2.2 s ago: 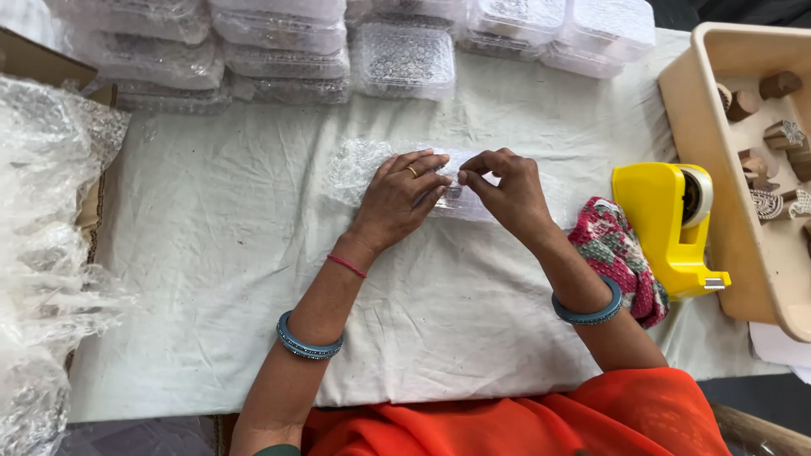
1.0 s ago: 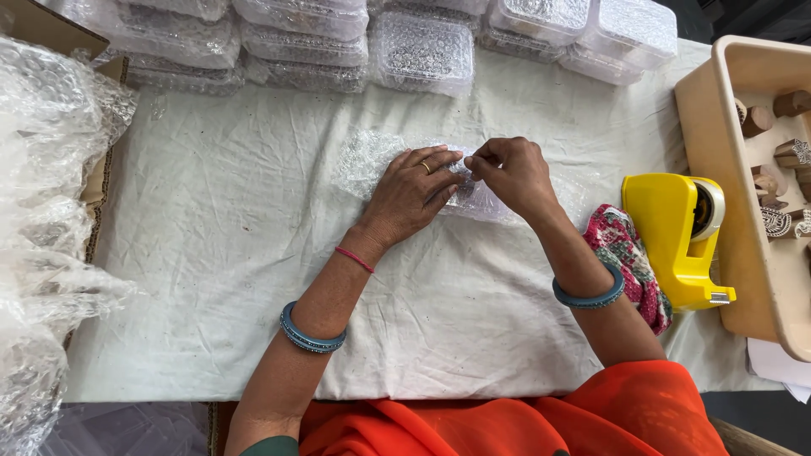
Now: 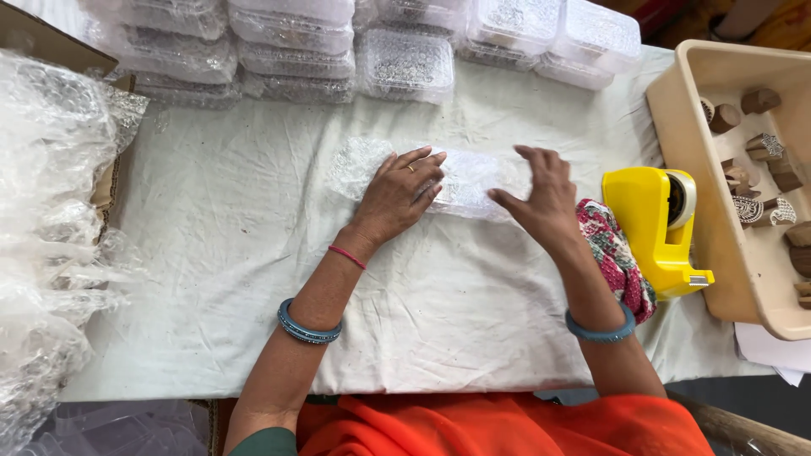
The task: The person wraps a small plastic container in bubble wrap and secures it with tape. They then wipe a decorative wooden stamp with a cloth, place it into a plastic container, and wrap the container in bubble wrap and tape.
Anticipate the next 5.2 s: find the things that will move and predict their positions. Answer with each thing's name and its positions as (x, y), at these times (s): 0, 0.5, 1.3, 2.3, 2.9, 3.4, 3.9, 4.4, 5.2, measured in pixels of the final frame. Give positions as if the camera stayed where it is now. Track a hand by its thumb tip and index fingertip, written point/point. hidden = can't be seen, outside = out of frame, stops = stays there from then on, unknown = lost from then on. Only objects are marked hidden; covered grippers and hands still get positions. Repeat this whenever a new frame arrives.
bubble wrap sheet: (450, 181) (445, 186) (446, 185) (435, 182) (436, 183) (435, 185) (431, 185) (415, 186) (417, 187)
left hand: (440, 189)/(444, 171) (421, 175)/(426, 145) (499, 206)/(496, 176) (500, 207)/(504, 167) (502, 208)/(507, 172) (499, 206)/(505, 176) (490, 197)/(491, 140) (481, 173)/(472, 133) (459, 209)/(447, 153)
right hand: (487, 200)/(521, 154) (535, 208)/(557, 180) (542, 200)/(543, 194) (510, 195)/(499, 177) (499, 204)/(504, 195) (504, 204)/(522, 177) (504, 179)/(508, 155) (493, 182)/(474, 167) (463, 194)/(462, 169)

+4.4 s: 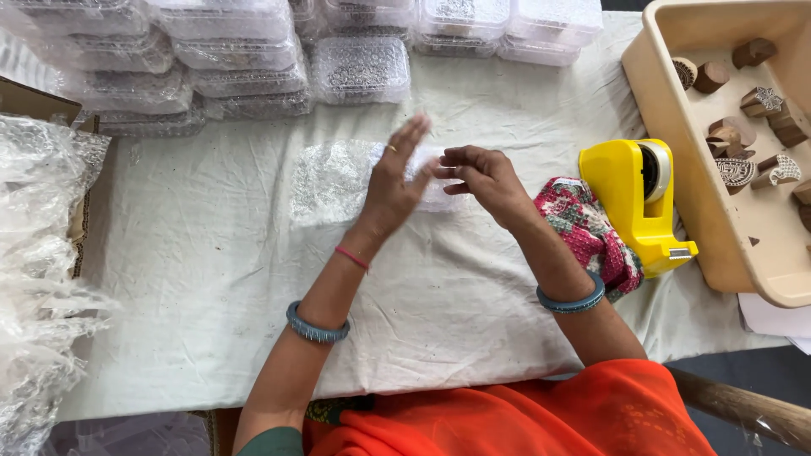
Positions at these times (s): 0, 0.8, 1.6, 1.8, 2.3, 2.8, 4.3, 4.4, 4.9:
left hand: (440, 162)/(431, 122) (429, 199)/(409, 145) (430, 202)/(423, 167) (428, 202)/(422, 168) (423, 195)/(422, 169) (448, 226)/(441, 192) (353, 200)/(359, 191) (355, 199)/(359, 191) (358, 157)/(352, 131)
right hand: (463, 169)/(444, 156) (432, 185)/(429, 159) (470, 160)/(465, 142) (461, 154)/(460, 152) (447, 159)/(456, 155) (440, 179)/(435, 159) (424, 191)/(418, 161) stops

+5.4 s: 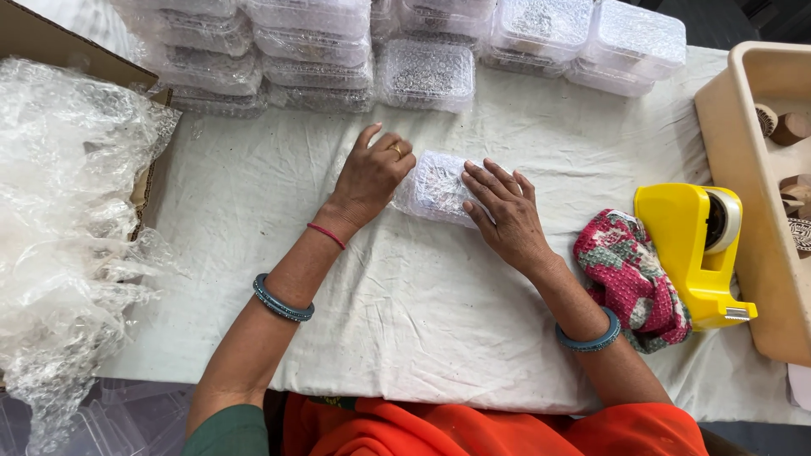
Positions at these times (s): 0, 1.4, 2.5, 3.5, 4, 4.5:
bubble wrap sheet: (444, 187) (447, 188) (447, 190) (447, 191) (454, 189) (462, 191)
left hand: (393, 164)/(405, 162) (396, 190)/(391, 189) (391, 181)/(383, 181) (385, 180)/(359, 179) (412, 151)/(395, 151) (452, 163)/(423, 133)

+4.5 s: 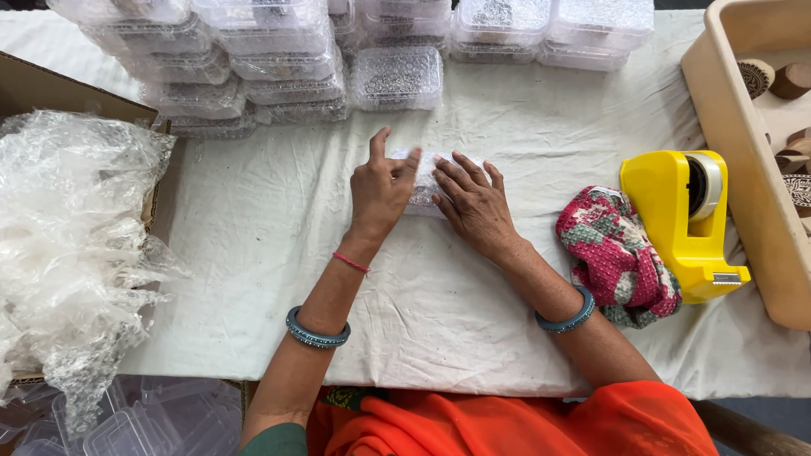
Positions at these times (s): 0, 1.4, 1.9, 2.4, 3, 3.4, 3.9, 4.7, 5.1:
left hand: (418, 155)/(390, 129) (421, 191)/(421, 157) (430, 195)/(428, 162) (423, 187)/(419, 167) (396, 166)/(403, 164) (443, 197)/(431, 168) (445, 210)/(430, 174) (443, 193)/(437, 170) (452, 209)/(442, 180)
right hand: (435, 198)/(437, 171) (445, 191)/(455, 150) (443, 191)/(437, 180) (443, 191)/(446, 177) (445, 191)/(440, 177) (445, 192)/(441, 180) (449, 190)/(441, 171) (448, 188)/(443, 166) (450, 188)/(446, 165)

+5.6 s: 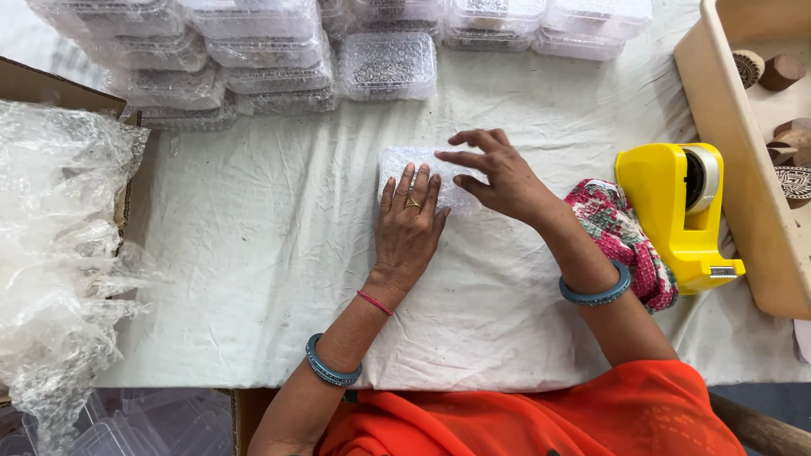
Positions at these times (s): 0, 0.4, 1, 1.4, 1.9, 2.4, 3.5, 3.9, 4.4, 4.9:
small clear plastic container: (428, 180) (426, 179) (430, 187) (437, 183) (441, 185) (437, 183) (444, 177) (443, 182) (447, 183) (452, 184)
bubble wrap sheet: (428, 179) (426, 178) (430, 187) (437, 183) (441, 185) (437, 183) (444, 177) (443, 182) (447, 183) (452, 184)
strip of clear tape: hidden hidden hidden hidden (746, 230) (758, 296) (636, 243) (447, 168) (446, 175) hidden
left hand: (449, 209)/(436, 175) (448, 215)/(438, 179) (450, 225)/(439, 188) (466, 229)/(453, 186) (464, 235)/(455, 192) (463, 236)/(453, 191) (486, 241)/(463, 185) (483, 242)/(462, 183) (478, 238)/(463, 186) (472, 236)/(469, 191)
right hand: (455, 178)/(439, 153) (451, 181)/(432, 162) (727, 211)/(727, 205) (742, 249)/(741, 249) (761, 249)/(760, 252) (761, 297)/(754, 310) (642, 241)/(638, 246) (449, 165)/(463, 169) (449, 170)/(463, 167) (474, 180)/(510, 145)

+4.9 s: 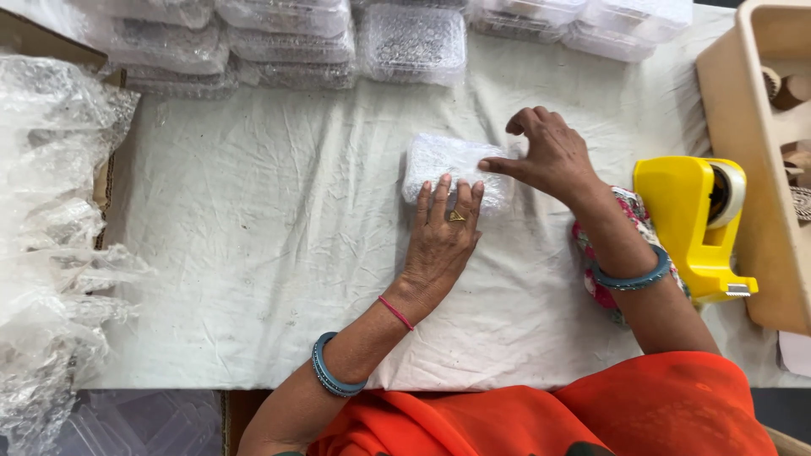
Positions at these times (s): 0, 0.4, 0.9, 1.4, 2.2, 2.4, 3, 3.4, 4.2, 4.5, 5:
strip of clear tape: hidden hidden hidden (735, 295) (518, 169) (462, 146) (462, 152) hidden hidden hidden hidden
strip of clear tape: hidden hidden hidden hidden hidden hidden hidden hidden hidden (741, 232) (730, 291)
left hand: (473, 228)/(477, 182) (478, 232)/(475, 179) (479, 234)/(477, 183) (473, 234)/(475, 183) (468, 229)/(479, 187) (461, 226)/(478, 185) (465, 227)/(480, 184) (471, 230)/(480, 187) (464, 224)/(465, 189) stops
right hand: (480, 170)/(517, 136) (776, 219)/(783, 213) (741, 256)/(730, 254) (740, 297)/(734, 301) (521, 170)/(527, 167) (462, 141)/(475, 142) (464, 160)/(501, 134) (576, 171)/(591, 157) (735, 254)/(731, 257) (748, 249)/(743, 250) (732, 292)/(726, 296)

